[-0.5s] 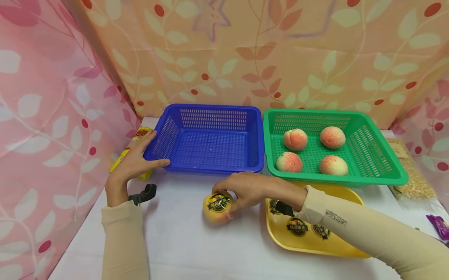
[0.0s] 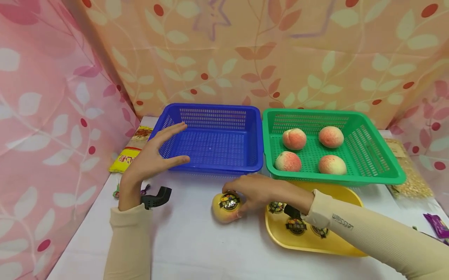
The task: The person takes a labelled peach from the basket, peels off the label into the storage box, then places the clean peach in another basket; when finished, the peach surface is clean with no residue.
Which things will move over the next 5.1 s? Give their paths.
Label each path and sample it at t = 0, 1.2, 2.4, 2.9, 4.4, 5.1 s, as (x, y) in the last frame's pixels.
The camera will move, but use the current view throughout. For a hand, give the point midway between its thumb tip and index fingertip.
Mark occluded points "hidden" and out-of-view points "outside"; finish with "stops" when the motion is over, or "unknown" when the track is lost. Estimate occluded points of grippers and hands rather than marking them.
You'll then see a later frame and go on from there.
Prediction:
yellow peach: (227, 207) (230, 194) (233, 206) stops
round black and gold label: (229, 202) (233, 184) (240, 207) (281, 198) (332, 205) (330, 207)
left hand: (186, 142) (226, 195) (229, 205) (230, 203) stops
right hand: (229, 208) (237, 195) (233, 201) (276, 191) (336, 205) (336, 206)

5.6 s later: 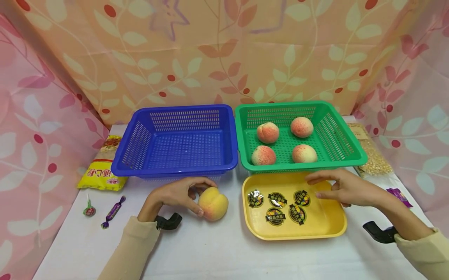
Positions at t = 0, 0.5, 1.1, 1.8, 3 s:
yellow peach: (213, 205) (224, 199) (276, 130) (290, 136) (285, 136)
left hand: (210, 203) (221, 197) (273, 128) (289, 135) (284, 130)
right hand: (311, 189) (334, 160) (344, 143) (342, 146) unknown

